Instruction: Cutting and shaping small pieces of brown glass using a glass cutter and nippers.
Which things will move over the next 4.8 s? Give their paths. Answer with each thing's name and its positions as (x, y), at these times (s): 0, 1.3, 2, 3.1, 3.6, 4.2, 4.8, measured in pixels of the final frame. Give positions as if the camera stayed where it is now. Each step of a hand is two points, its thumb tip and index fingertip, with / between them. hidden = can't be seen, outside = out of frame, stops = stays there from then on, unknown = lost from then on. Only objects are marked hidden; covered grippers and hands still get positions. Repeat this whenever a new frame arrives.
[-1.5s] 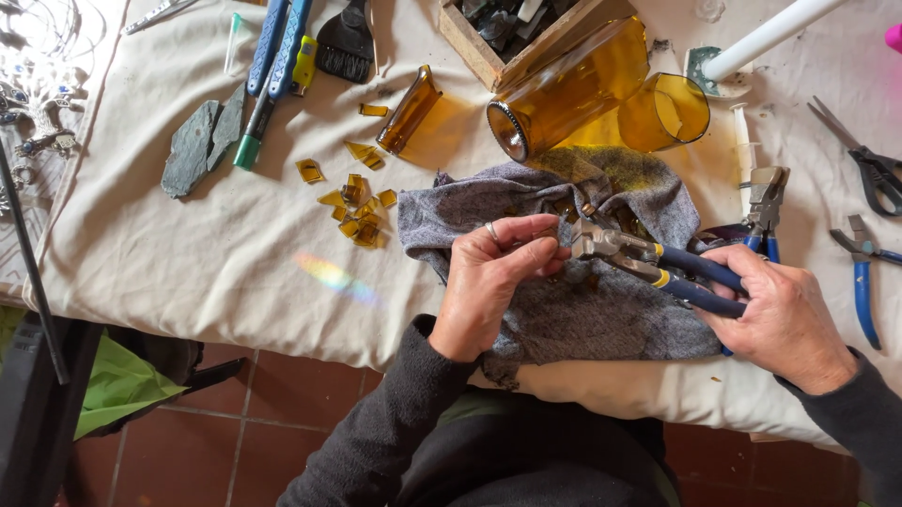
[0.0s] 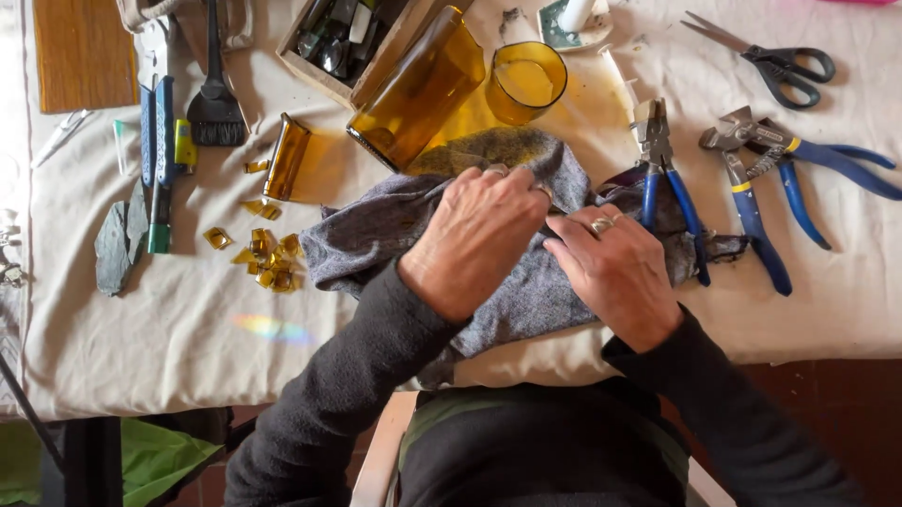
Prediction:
pen-style glass cutter with brass end: (555, 211) (545, 313) (576, 284) (533, 304) (520, 307) (515, 304) (527, 309)
small amber glass piece: hidden (447, 275) (452, 285) (461, 289) stops
left hand: (511, 221)/(515, 218) (431, 305)/(430, 291) (443, 343)/(437, 321) (471, 350)/(468, 322) (472, 351)/(468, 324) (470, 350)/(466, 319) (466, 349)/(466, 317)
right hand: (548, 246)/(553, 218) (513, 303)/(520, 295) (635, 254)/(583, 296) (547, 280)/(540, 311) (515, 289)/(525, 314) (496, 277)/(521, 311) (513, 282)/(540, 317)

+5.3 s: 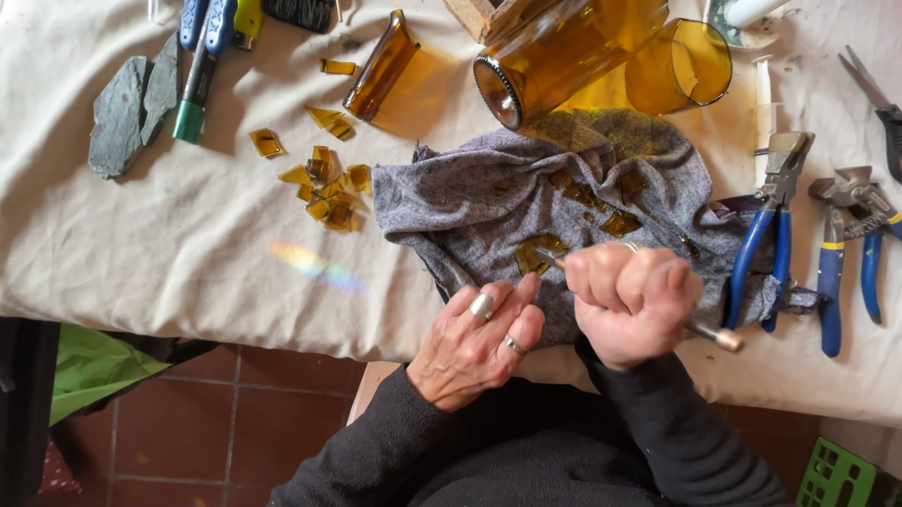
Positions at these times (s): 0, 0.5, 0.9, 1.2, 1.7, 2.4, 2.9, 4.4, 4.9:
pen-style glass cutter with brass end: (638, 297) (609, 293) (598, 292) (595, 294) (599, 301) (689, 290) (615, 230) stops
blue-handled flat-jaw pliers: (769, 221) (769, 221) (769, 221) (769, 221) (769, 221) (769, 221) (769, 221) (638, 301) (635, 296)
small amber glass piece: (537, 253) (534, 252) (530, 249) (528, 253) (532, 263) (550, 237) hidden (574, 236) (567, 229)
left hand: (521, 331)/(529, 310) (517, 331)/(525, 304) (517, 329)/(524, 304) (512, 328)/(519, 307) (513, 327)/(516, 309) (545, 259)/(528, 234) (538, 236)/(536, 212) (550, 225)/(556, 226) (543, 212)/(553, 217)
right hand: (687, 264)/(638, 307) (639, 263)/(605, 302) (619, 256)/(595, 297) (608, 255)/(595, 295) (610, 268)/(595, 310) (649, 251)/(681, 289) (713, 283)/(768, 262) (644, 359)/(627, 320) (633, 344)/(618, 316)

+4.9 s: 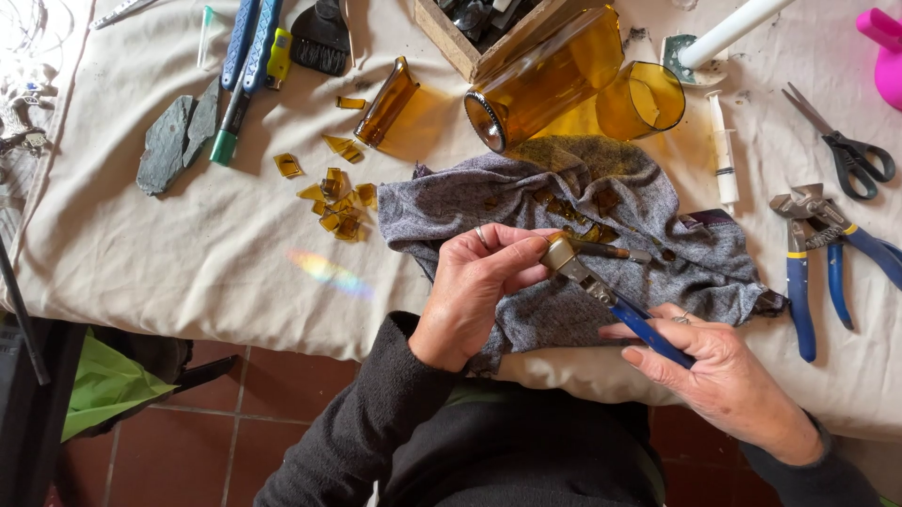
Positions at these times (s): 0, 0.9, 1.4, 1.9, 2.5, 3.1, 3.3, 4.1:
pen-style glass cutter with brass end: (602, 249) (602, 249) (602, 249) (568, 244) (687, 261) (670, 270) (688, 268) (651, 274)
blue-handled flat-jaw pliers: (620, 307) (721, 239) (697, 242) (716, 254) stops
small amber glass piece: (554, 246) (524, 233) (528, 234) (520, 272) (520, 272) hidden hidden (519, 276)
left hand: (534, 236)/(543, 241) (521, 244)/(516, 210) (515, 238)/(524, 213) (504, 235)/(508, 212) (490, 226)/(484, 219) (553, 277)/(552, 254) (538, 288)/(525, 268) (524, 318)/(520, 311)
right hand: (628, 360)/(613, 337) (698, 293)/(729, 295) (686, 284)/(716, 288) (594, 256)/(586, 228) (690, 230)/(681, 249) (717, 234)/(664, 283) (785, 228)/(693, 278) (711, 245)/(655, 274)

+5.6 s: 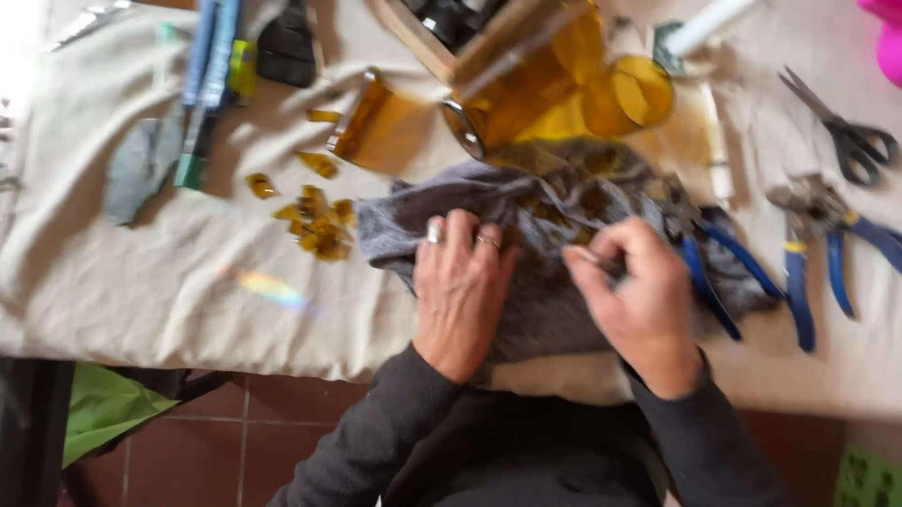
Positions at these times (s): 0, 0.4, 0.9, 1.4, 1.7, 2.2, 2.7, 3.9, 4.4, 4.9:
pen-style glass cutter with brass end: (609, 263) (563, 235) stops
blue-handled flat-jaw pliers: (698, 237) (698, 237) (751, 213) (668, 263) (600, 304) (591, 307) (586, 295) (644, 255) (665, 233) (678, 225)
small amber glass piece: hidden (508, 233) (508, 251) (505, 248) (509, 257) (500, 249) (502, 256) (466, 255) (473, 269) (473, 269)
left hand: (506, 249)/(491, 233) (496, 236)/(490, 234) (481, 240)/(496, 244) (479, 242)/(489, 249) (481, 253)/(489, 261) (472, 250)/(485, 249) (481, 258)/(495, 252) (443, 272)/(444, 206) (393, 242)/(375, 201) (306, 204)/(302, 188)
right hand: (585, 245)/(607, 258) (695, 290)/(720, 263) (775, 261)/(760, 233) unknown

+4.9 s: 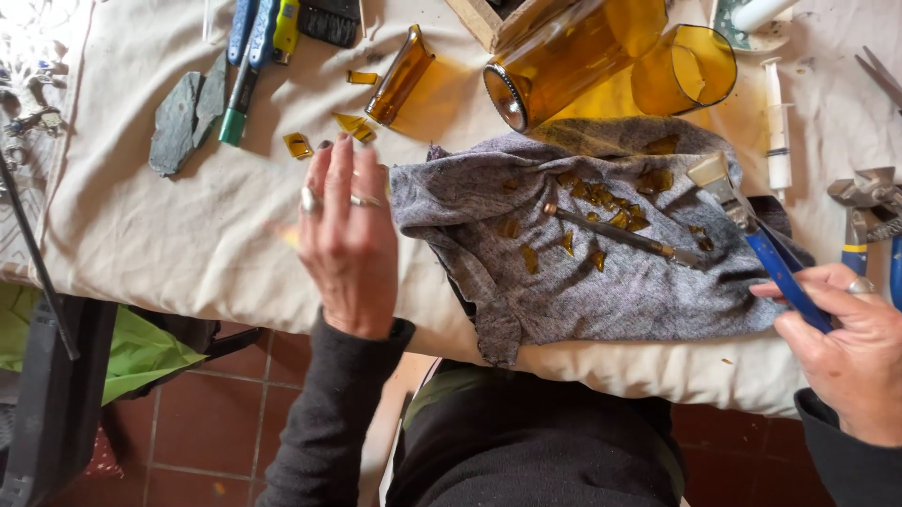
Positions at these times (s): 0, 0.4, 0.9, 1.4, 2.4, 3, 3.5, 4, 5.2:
nippers with yellow-banded dark blue handles: (868, 232) (868, 232) (868, 232) (868, 232) (868, 232) (868, 232) (868, 232) hidden (657, 276)
blue-handled flat-jaw pliers: (755, 235) (747, 242) (733, 245) (768, 244) (763, 246) (736, 237) (711, 232) stops
small amber glass piece: (530, 259) (530, 259) (530, 259) (530, 259) (565, 240) (574, 235) (589, 238) (573, 231) (565, 236)
small amber glass piece: (510, 227) (506, 226) (537, 221) (373, 161) (399, 141) stops
left hand: (372, 175)/(370, 159) (507, 239)/(504, 213) (523, 230)/(521, 206) (372, 170)/(368, 147) (538, 233)/(554, 242) (554, 233)/(555, 230) (565, 233)/(574, 224) (568, 246)/(563, 218) (564, 248)/(559, 231)
right hand: (783, 317)/(764, 285) (780, 321)/(762, 295) (766, 318)/(753, 301) (787, 316)/(775, 295) (764, 306)/(766, 293) (737, 292)/(757, 274) (846, 315)/outside (570, 284)/(529, 281) (673, 309)/(687, 261)

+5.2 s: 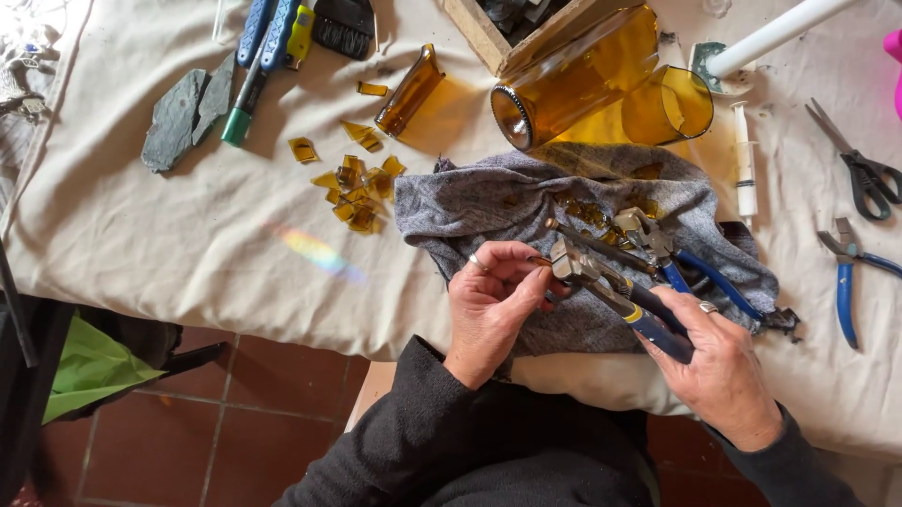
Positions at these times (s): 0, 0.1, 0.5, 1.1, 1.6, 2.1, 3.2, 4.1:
nippers with yellow-banded dark blue handles: (626, 300) (626, 301) (627, 301) (629, 301) (631, 304) (631, 303) (626, 308) (648, 301)
right hand: (639, 331)/(651, 287) (639, 331)/(650, 288) (641, 331)/(655, 291) (642, 330)/(656, 292) (643, 334)/(655, 299) (647, 332)/(656, 300) (632, 338)/(642, 313) (662, 332)/(689, 286)

